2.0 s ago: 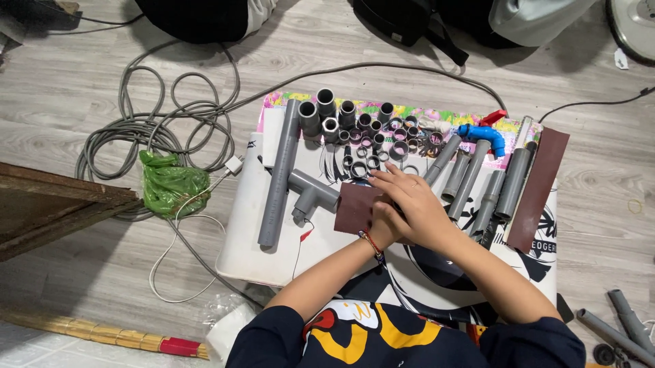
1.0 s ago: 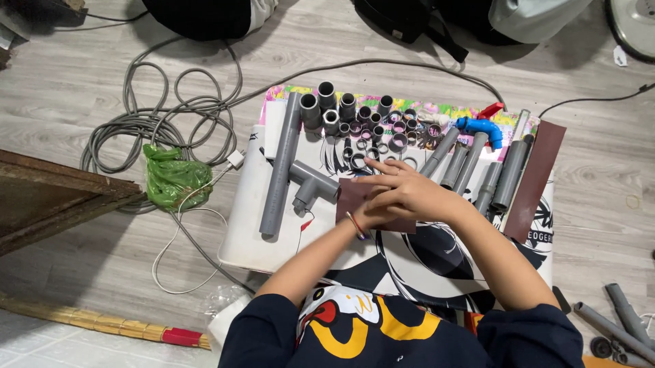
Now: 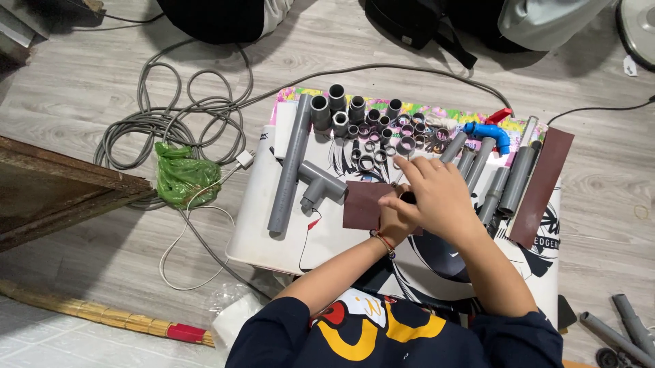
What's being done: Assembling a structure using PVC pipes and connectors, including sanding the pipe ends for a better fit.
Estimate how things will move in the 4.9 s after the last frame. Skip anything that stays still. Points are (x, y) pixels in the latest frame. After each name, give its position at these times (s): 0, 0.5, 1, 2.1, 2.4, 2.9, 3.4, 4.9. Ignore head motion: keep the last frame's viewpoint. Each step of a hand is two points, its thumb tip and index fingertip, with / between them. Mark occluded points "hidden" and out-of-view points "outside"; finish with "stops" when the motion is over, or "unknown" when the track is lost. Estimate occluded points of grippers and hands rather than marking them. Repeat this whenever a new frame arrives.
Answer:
wide gray PVC pipe: (407, 199) (409, 205) (407, 199) (510, 153) (516, 156) (453, 195) (461, 197) (459, 216)
small maroon sandpaper sheet: (370, 206) (370, 206) (394, 210) (402, 172) (402, 172) (402, 172) (402, 172) (399, 195)
left hand: (423, 204)/(412, 203) (421, 215)/(412, 194) (395, 247)/(380, 207) (455, 117)/(480, 152) (460, 133)/(484, 160) (417, 200)/(428, 204) (415, 186)/(416, 186) (410, 229)/(399, 209)
right hand: (383, 201)/(394, 162) (410, 213)/(418, 201) (431, 209)/(420, 203) (531, 166)/(524, 142) (535, 167)/(520, 144) (452, 200)/(436, 201) (436, 200)/(426, 189) (428, 203)/(435, 203)

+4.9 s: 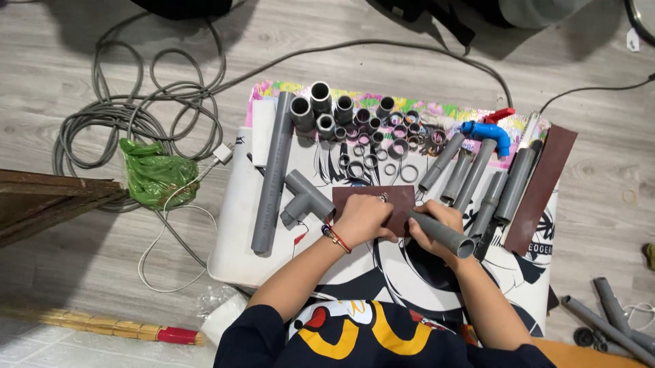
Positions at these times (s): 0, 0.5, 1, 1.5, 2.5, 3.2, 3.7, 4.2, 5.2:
wide gray PVC pipe: (441, 233) (420, 226) (418, 227) (426, 222) (427, 212) (430, 222) (459, 203) (445, 206) (429, 213)
left hand: (392, 241)/(381, 218) (389, 239)/(381, 218) (390, 238)/(380, 218) (393, 232)/(387, 208) (397, 234)/(390, 207) (396, 234)/(387, 208) (416, 234)/(400, 207) (415, 228)/(405, 219) (395, 231)/(387, 205)
right hand: (410, 219)/(417, 217) (398, 214)/(410, 215) (401, 219)/(415, 218) (400, 217)/(418, 208) (410, 215)/(416, 200) (408, 213)/(411, 208) (453, 201)/(453, 193) (445, 207)/(438, 195) (403, 207)/(411, 211)

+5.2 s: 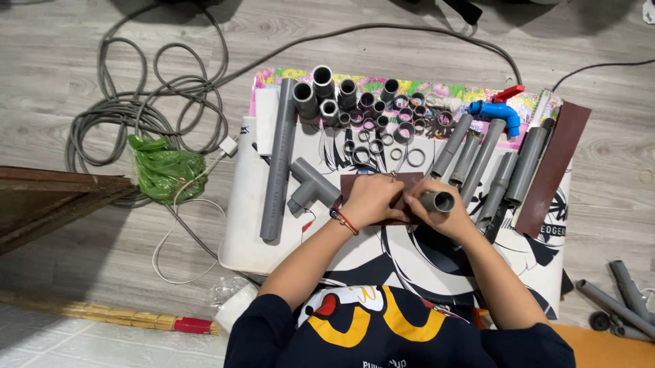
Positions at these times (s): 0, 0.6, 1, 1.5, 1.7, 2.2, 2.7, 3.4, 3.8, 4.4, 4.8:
wide gray PVC pipe: (436, 201) (447, 200) (434, 211) (444, 205) (436, 208) (431, 214) (435, 218) (435, 220) (442, 211) (446, 200) (444, 176)
small maroon sandpaper sheet: (383, 194) (387, 196) (383, 196) (385, 197) (383, 196) (382, 198) (384, 200) (384, 201) (393, 211) stops
left hand: (402, 221)/(393, 195) (403, 221)/(394, 195) (401, 220)/(392, 196) (402, 221)/(393, 196) (401, 219)/(392, 196) (400, 218)/(393, 197) (402, 219)/(392, 197) (400, 216)/(389, 197) (415, 199)/(417, 169) (411, 180)/(409, 158) (401, 176)/(393, 156)
right hand: (409, 197)/(417, 201) (412, 192)/(419, 196) (408, 198)/(413, 204) (412, 195)/(416, 197) (408, 202)/(413, 200) (403, 202)/(407, 203) (403, 201)/(410, 204) (406, 205)/(407, 202) (423, 216)/(429, 197) (450, 223)/(447, 173) (498, 194)/(470, 161)

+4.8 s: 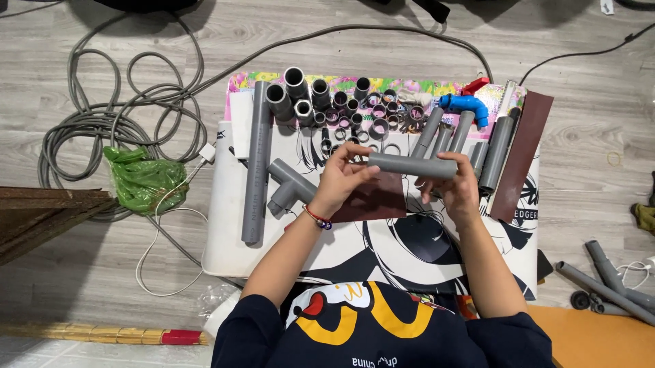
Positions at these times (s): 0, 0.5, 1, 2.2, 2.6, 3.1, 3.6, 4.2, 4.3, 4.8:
wide gray PVC pipe: (412, 166) (513, 137) (469, 145) stops
long thin gray PVC pipe: (455, 145) (455, 145) (455, 145) (453, 194) (414, 191) (352, 204) (371, 216) (395, 209) (395, 205) (407, 187)
left hand: (377, 170)/(369, 150) (318, 141)/(343, 177) (317, 140)/(349, 171) (354, 150)/(367, 179) (412, 215)/(414, 174) (381, 190)/(376, 184) (394, 200)/(380, 204) (390, 216)/(386, 200) (388, 213)/(382, 203) (383, 203)/(374, 196)
right hand: (469, 182)/(443, 152) (538, 147)/(544, 146) (512, 157)/(505, 151) (486, 158)/(489, 155) (460, 162)/(461, 146) (448, 162)/(464, 140) (468, 167)/(432, 175) (428, 214)/(436, 197) (436, 213)/(446, 200) (449, 212)/(448, 203)

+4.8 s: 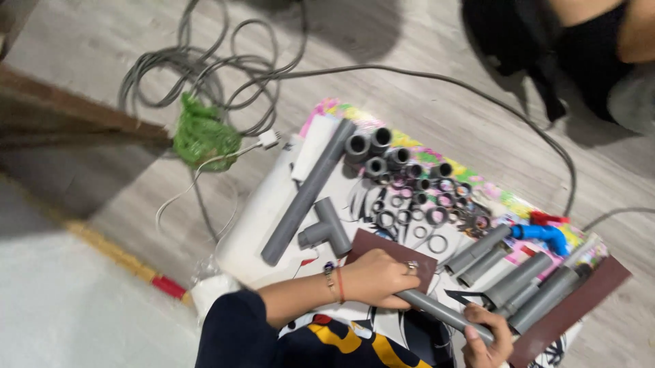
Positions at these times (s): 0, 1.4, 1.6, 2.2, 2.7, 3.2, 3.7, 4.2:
long thin gray PVC pipe: (446, 313) (141, 82) (151, 91) (135, 99) (142, 101) (116, 82) (329, 204) (453, 286)
left hand: (411, 300)/(405, 288) (150, 74)/(152, 77) (148, 78)/(151, 82) (147, 88)/(150, 94) (137, 89)/(148, 92) (114, 79)/(127, 80) (352, 225)/(352, 206) (431, 278)/(441, 260)
right hand: (470, 330)/(473, 320) (473, 336)/(469, 316) (473, 336)/(470, 318) (472, 326)/(466, 311) (472, 327)/(465, 311) (475, 325)/(472, 311) (463, 314)/(458, 298) (482, 309)/(472, 295)

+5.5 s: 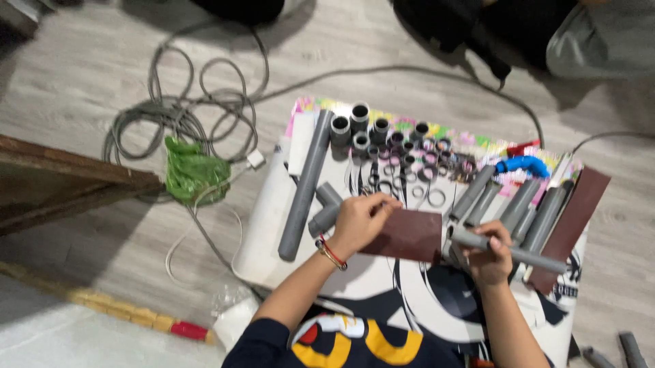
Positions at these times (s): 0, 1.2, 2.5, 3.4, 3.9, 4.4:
long thin gray PVC pipe: (509, 250) (502, 253) (495, 260) (472, 250) (479, 248) (487, 253)
small maroon sandpaper sheet: (401, 234) (411, 241) (417, 246) stops
left hand: (398, 209)/(396, 210) (432, 247)/(418, 226) (445, 235)/(430, 236) (433, 219)/(434, 216) (440, 229)/(442, 217) (445, 246)/(449, 225)
right hand: (494, 244)/(477, 237) (459, 231)/(465, 218) (443, 241)/(446, 223) (478, 250)/(472, 239) (489, 252)/(487, 233) (470, 244)/(464, 236)

